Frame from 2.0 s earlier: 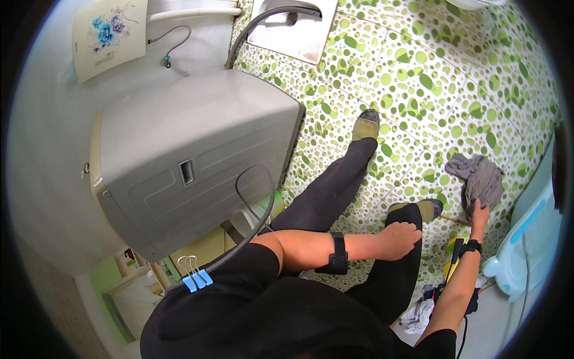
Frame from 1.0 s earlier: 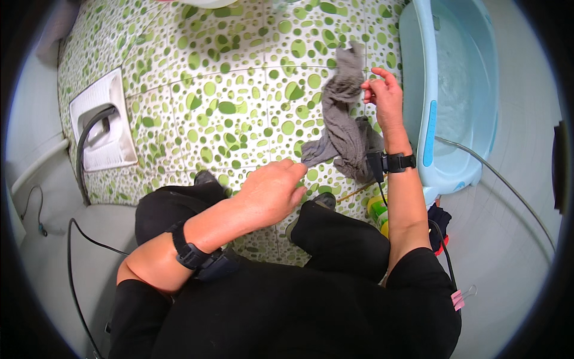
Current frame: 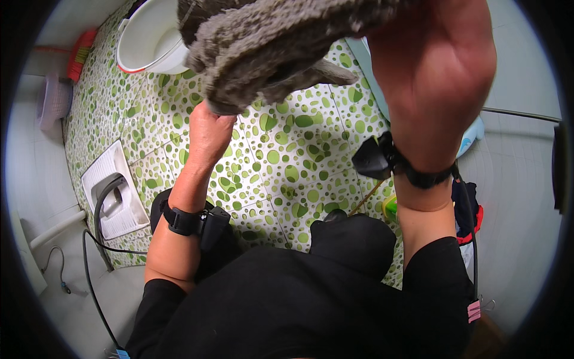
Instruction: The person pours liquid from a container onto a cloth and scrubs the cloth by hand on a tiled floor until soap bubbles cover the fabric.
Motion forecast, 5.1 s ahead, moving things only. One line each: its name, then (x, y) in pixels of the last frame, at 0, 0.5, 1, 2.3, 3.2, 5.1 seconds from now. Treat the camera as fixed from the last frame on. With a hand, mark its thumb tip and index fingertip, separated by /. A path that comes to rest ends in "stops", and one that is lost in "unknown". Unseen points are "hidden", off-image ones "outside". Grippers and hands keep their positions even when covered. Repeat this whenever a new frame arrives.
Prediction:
large gray towel: (269, 45) (286, 114) (277, 112) (234, 105) (251, 124) outside
left hand: (235, 103)/(233, 98) (259, 138)/(259, 137) (274, 136)/(273, 139) (209, 86)/(206, 80) (240, 135)/(232, 125) unknown
right hand: outside (355, 183)/(358, 175) (322, 140)/(331, 125) (298, 121)/(295, 111) (270, 122)/(275, 121) unknown

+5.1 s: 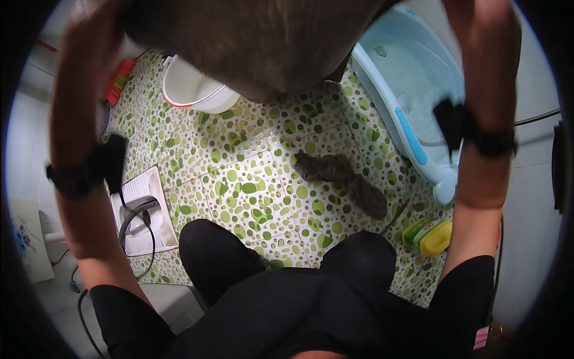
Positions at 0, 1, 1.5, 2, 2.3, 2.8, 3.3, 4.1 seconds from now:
large gray towel: (260, 40) (309, 185) (307, 94) (301, 152) stops
small ragged gray cloth: (345, 178) (345, 178) (345, 178) (345, 178) (363, 182) (422, 187) (457, 139) (364, 159)
left hand: outside (266, 243)/(272, 237) (198, 110)/(204, 95) (215, 199)/(219, 193) (294, 202)/(299, 195) (363, 207)/(370, 177) (387, 195)/(383, 185) (349, 141)/(346, 145)
right hand: (460, 4)/outside (394, 229)/(401, 229) (441, 125)/(428, 131) (355, 216)/(362, 215) (374, 203)/(378, 187) (447, 190)/(448, 170) (504, 95)/(497, 74) (369, 157)/(368, 161)

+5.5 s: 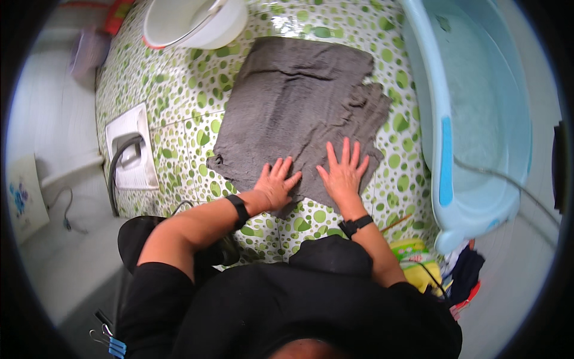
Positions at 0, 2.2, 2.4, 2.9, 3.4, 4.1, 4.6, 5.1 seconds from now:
left hand: (289, 198)/(299, 172) (242, 209)/(242, 204) (225, 218)/(225, 213) (240, 224)/(238, 220) (246, 235)/(246, 231) (225, 240)/(224, 229) (224, 229)/(224, 221) (229, 224)/(229, 217)

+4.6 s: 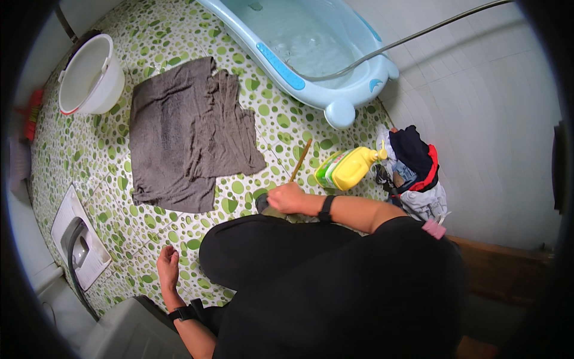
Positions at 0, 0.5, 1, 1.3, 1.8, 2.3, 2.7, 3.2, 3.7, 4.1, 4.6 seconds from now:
yellow detergent pump bottle: (346, 169) (350, 169) (333, 168) (251, 169) (214, 160) (228, 165) (216, 162) (220, 165) (229, 174) (234, 146) (239, 140)
left hand: (175, 253)/(173, 247) (177, 245)/(173, 240) (175, 243)/(172, 237) (193, 199)/(182, 186) (241, 105)/(220, 92) (220, 115)/(215, 117) (230, 111)/(218, 109) (224, 108)/(213, 106) (218, 120)/(209, 124) (234, 81)/(223, 82) (243, 84)/(232, 79)
right hand: (270, 200)/(276, 200) (357, 172)/(370, 180) (350, 176)/(350, 171) (266, 165)/(267, 154) (225, 158)/(224, 150) (221, 155)/(214, 139) (225, 171)/(210, 152) (236, 173)/(222, 152) (239, 179)/(225, 162) (237, 148)/(232, 126) (231, 139)/(230, 119)

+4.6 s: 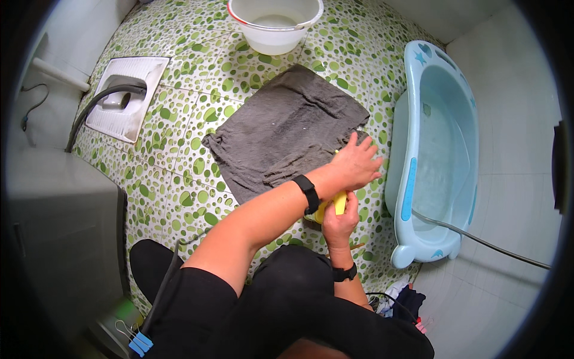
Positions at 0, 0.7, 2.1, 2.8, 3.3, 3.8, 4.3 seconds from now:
yellow detergent pump bottle: (330, 199) (331, 196) (314, 223) (352, 294) hidden hidden hidden
left hand: (379, 173)/(375, 159) (385, 173)/(378, 162) (354, 186)/(349, 175) (223, 165)/(228, 154) (236, 186)/(235, 175) (238, 192)/(236, 186) (234, 183)/(221, 166)
right hand: (332, 200)/(346, 187) (331, 200)/(346, 188) (312, 231)/(324, 220) (355, 306)/(362, 299) (362, 327)/(369, 319) (364, 305)/(369, 300) (332, 205)/(339, 195)

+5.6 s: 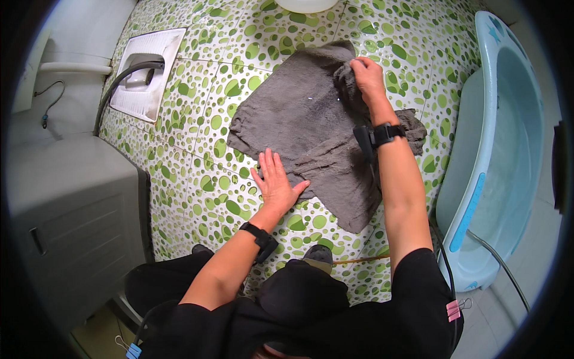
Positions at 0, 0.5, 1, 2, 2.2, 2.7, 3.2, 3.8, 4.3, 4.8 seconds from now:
large gray towel: (296, 112) (283, 127) (295, 129) (284, 140) (294, 126) (287, 135) (285, 142) (286, 141) (288, 144) (279, 132)
left hand: (307, 184)/(273, 153) (306, 171)/(272, 143) unknown
right hand: (351, 60)/(352, 60) (317, 112)/(317, 95) (326, 61)/(334, 55) (296, 153)/(291, 144) (321, 83)/(321, 76) (313, 106)/(310, 99) (310, 142)/(305, 133) (298, 140)/(287, 132) (268, 164)/(264, 157) (280, 103)/(276, 96)

